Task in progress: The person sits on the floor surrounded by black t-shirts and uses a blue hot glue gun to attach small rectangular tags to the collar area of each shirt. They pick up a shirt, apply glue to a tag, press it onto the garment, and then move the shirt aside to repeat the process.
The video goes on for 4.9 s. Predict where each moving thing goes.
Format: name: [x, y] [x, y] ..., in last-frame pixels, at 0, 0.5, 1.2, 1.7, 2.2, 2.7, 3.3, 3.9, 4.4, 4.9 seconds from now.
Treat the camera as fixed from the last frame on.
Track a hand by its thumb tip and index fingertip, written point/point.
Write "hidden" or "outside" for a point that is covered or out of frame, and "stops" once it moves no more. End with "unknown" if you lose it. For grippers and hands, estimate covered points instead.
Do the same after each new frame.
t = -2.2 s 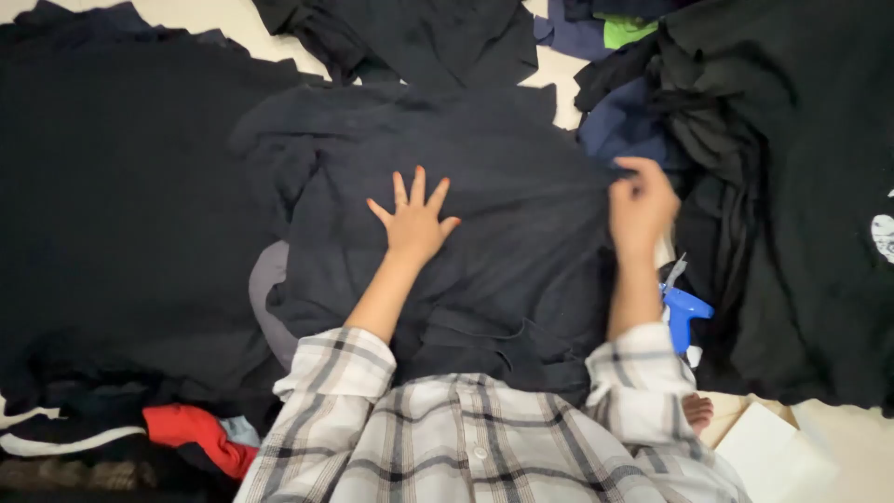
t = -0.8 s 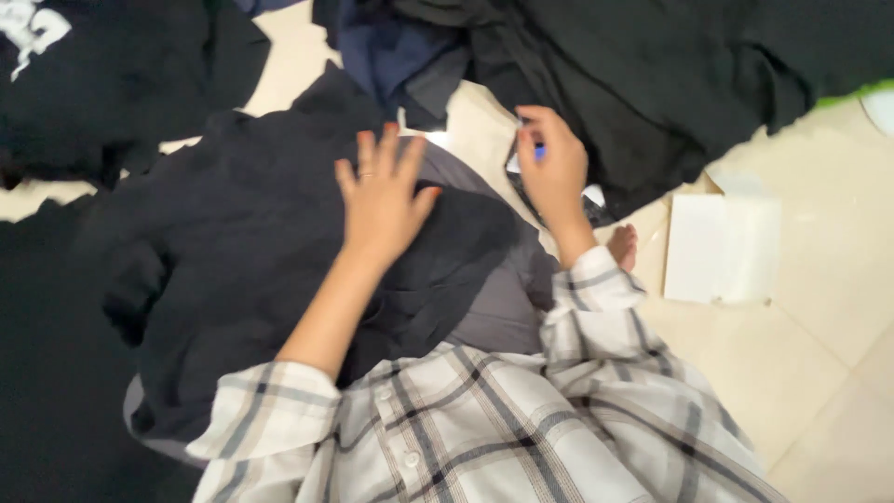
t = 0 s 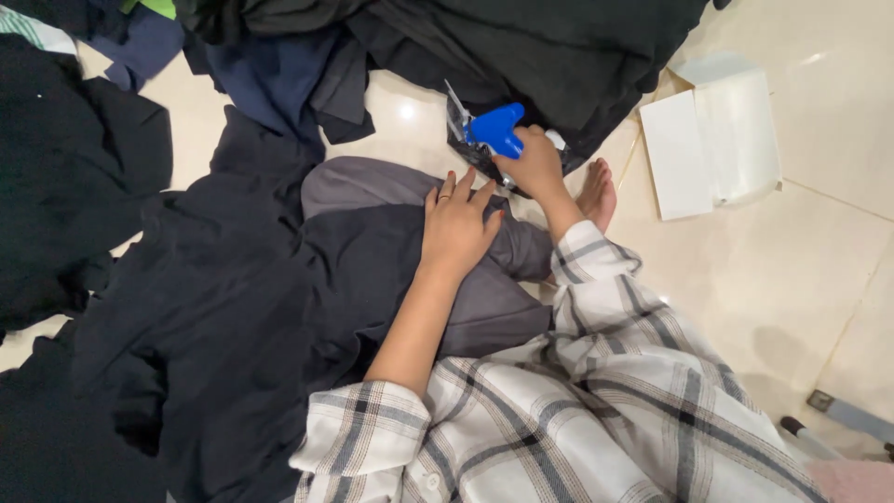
blue tagging gun: [496, 129] [561, 124] [519, 149] [521, 122] [519, 135] [577, 101] [362, 170] [253, 334] [249, 354] [255, 352]
striped tag with white back: hidden hidden [442, 174] [430, 173] [471, 173] [459, 175] [242, 276] [189, 415] [210, 412] [219, 406]
left hand: [499, 214]/[492, 184] [492, 211]/[486, 182] [423, 189]/[425, 181] [440, 182]/[421, 180] [463, 184]/[453, 165] [455, 186]/[451, 166] [254, 286]/[225, 264] [183, 421]/[175, 415] [198, 412]/[199, 406] [220, 402]/[216, 395]
right hand: [495, 162]/[512, 139] [547, 149]/[551, 125] [523, 173]/[508, 142] [529, 127]/[510, 115] [507, 158]/[512, 142] [553, 105]/[576, 94] [329, 200]/[330, 171] [213, 373]/[229, 360] [217, 387]/[231, 385] [221, 397]/[224, 375]

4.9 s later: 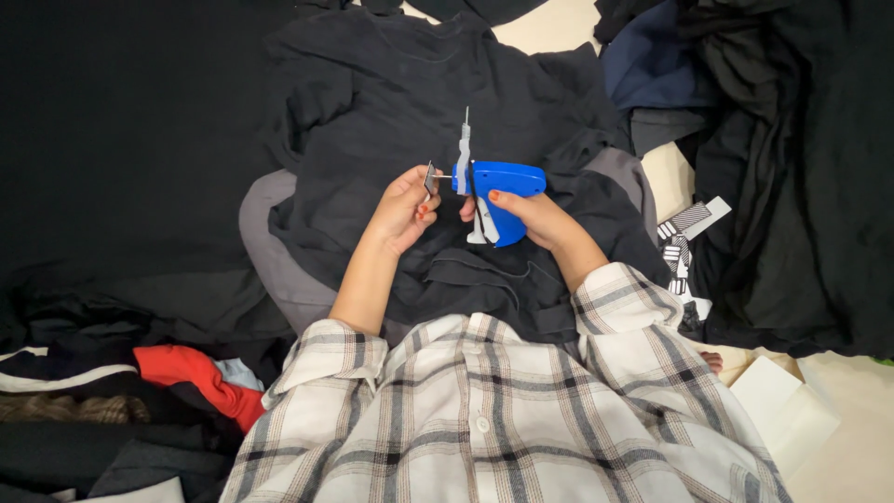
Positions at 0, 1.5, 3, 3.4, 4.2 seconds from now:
blue tagging gun: [500, 193] [501, 189] [498, 191] [521, 126] [502, 83]
striped tag with white back: [429, 182] [422, 176] [444, 181] [478, 128] [465, 76]
left hand: [433, 181]/[439, 174] [418, 169]/[421, 169] [444, 179]/[451, 163] [471, 105]/[466, 74] [430, 31]/[426, 18]
right hand: [475, 191]/[472, 176] [481, 182]/[474, 177] [488, 197]/[485, 177] [508, 122]/[505, 109] [487, 70]/[483, 74]

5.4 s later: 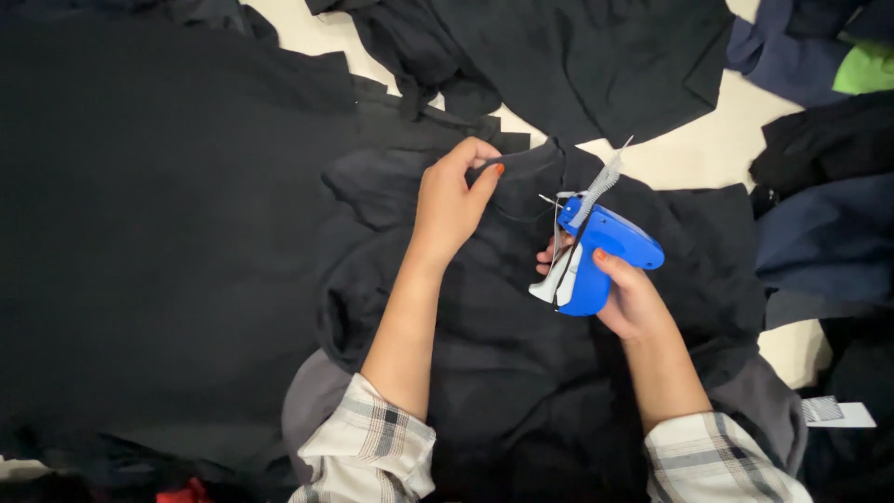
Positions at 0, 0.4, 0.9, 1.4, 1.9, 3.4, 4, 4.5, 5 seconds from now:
plain black t-shirt: [517, 335] [532, 330] [524, 323] [521, 327] [514, 333] [518, 333] [515, 331] [509, 329] [564, 314]
blue tagging gun: [601, 250] [595, 252] [584, 246] [584, 245] [586, 245] [595, 248] [615, 267] [619, 262] [853, 388]
striped tag with white back: [555, 238] [534, 242] [524, 235] [528, 233] [527, 220] [539, 213] [505, 183] [511, 169] [511, 169]
left hand: [499, 173]/[500, 163] [508, 181]/[512, 170] [512, 187]/[520, 174] [511, 192]/[521, 165] [520, 194]/[523, 183] [548, 206]/[556, 188] [511, 177]/[512, 160] [513, 194]/[533, 158] [688, 297]/[706, 292]
right hand: [598, 245]/[568, 238] [593, 251]/[564, 243] [578, 246]/[554, 238] [576, 246]/[556, 230] [579, 244]/[556, 229] [567, 239]/[554, 266] [584, 256]/[570, 253] [592, 254]/[580, 251] [844, 380]/[853, 364]

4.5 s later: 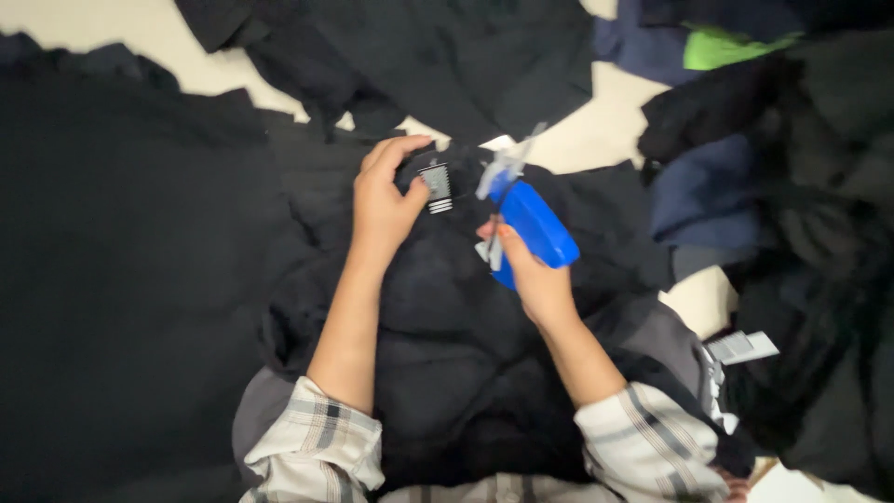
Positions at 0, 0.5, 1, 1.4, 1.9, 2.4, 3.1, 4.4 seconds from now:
plain black t-shirt: [454, 314] [506, 290] [506, 290] [506, 290] [506, 290] [450, 288] [450, 283] outside
blue tagging gun: [529, 228] [796, 323] [786, 424] [719, 384] [727, 443] stops
striped tag with white back: [437, 187] [437, 187] [437, 187] [437, 187] [437, 187] [437, 187] [409, 168] hidden
left hand: [421, 181]/[429, 142] [596, 248]/[609, 240] [759, 473]/[776, 474] [755, 463]/[771, 465] [422, 231]/[432, 225] [351, 232]/[309, 200] [345, 238]/[314, 225] outside
right hand: [500, 224]/[490, 224] [739, 297]/[748, 281] [772, 410]/[775, 410] [721, 386]/[739, 396] [687, 263]/[694, 246] [542, 224]/[556, 196] [540, 220]/[555, 182] outside

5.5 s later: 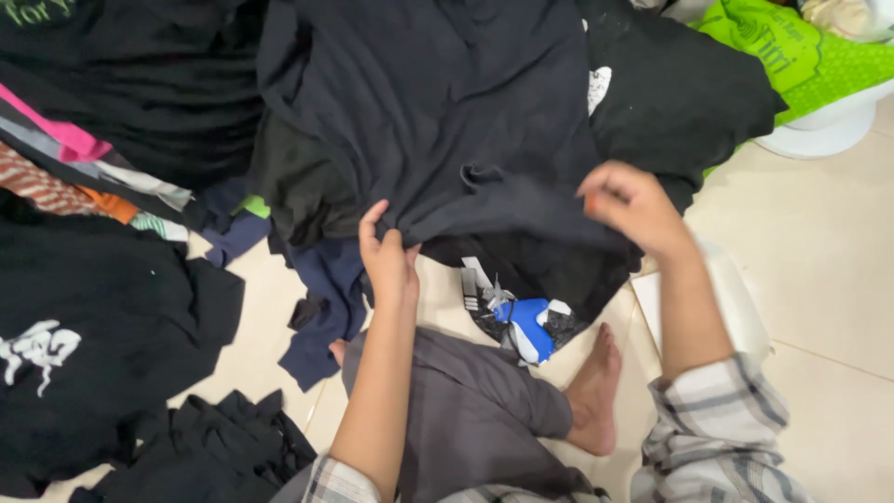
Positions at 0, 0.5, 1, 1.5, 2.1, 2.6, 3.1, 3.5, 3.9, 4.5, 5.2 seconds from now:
plain black t-shirt: [440, 105] [464, 125] [466, 140] [548, 141] [502, 140] outside stops
black t-shirt with white floral print: [210, 454] [210, 454] [210, 454] [210, 454] [210, 454] [210, 454] [210, 454] [210, 454] outside outside outside
left hand: [400, 235]/[381, 202] [477, 276]/[466, 267] [440, 254]/[451, 247] [562, 310]/[574, 311] [535, 311]/[525, 296] [402, 298]/[404, 274] outside outside outside outside outside
right hand: [590, 214]/[579, 204] [586, 217]/[599, 210] [589, 193]/[582, 191] [849, 130]/[854, 103] [530, 222]/[536, 185] [455, 237]/[450, 199] [241, 434]/[204, 421] outside outside outside [215, 499]/outside

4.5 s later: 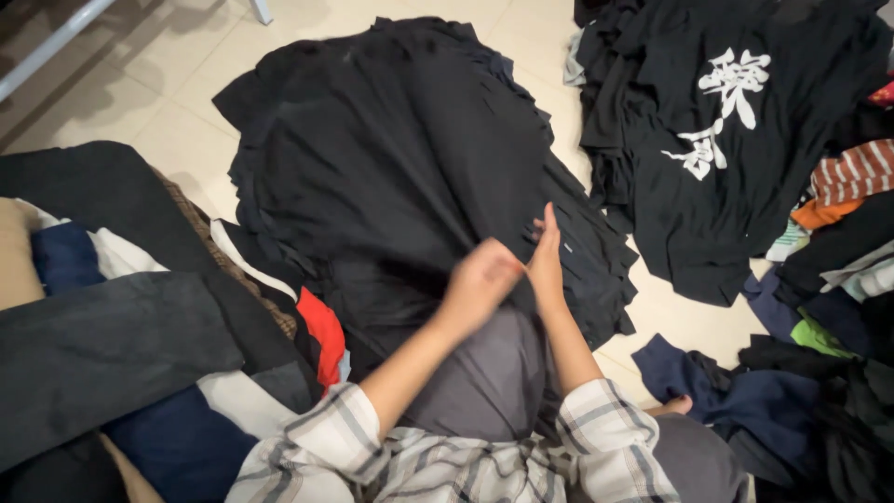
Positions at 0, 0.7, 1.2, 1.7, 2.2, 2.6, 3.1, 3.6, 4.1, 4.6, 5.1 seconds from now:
black t-shirt with white floral print: [412, 175] [561, 300] [524, 318] [586, 362] [701, 410] [668, 338] [644, 301] [642, 306] [681, 328] [613, 355] [549, 325]
left hand: [517, 269]/[515, 270] [559, 415]/[583, 409] [414, 261]/[398, 238] [583, 356]/[611, 325] [576, 279]/[594, 268] [606, 224]/[623, 216] [576, 337]/[572, 335] [605, 364]/[571, 339] [580, 290]/[564, 272] [568, 344]/[581, 313] [546, 303]/[566, 244]
right hand: [521, 245]/[550, 201] [753, 391]/[749, 377] [604, 422]/[601, 375] [588, 357]/[593, 317] [855, 484]/[849, 428] outside [553, 426]/[556, 374] [663, 423]/[664, 420] outside [711, 450]/[714, 415] [587, 335]/[616, 305]

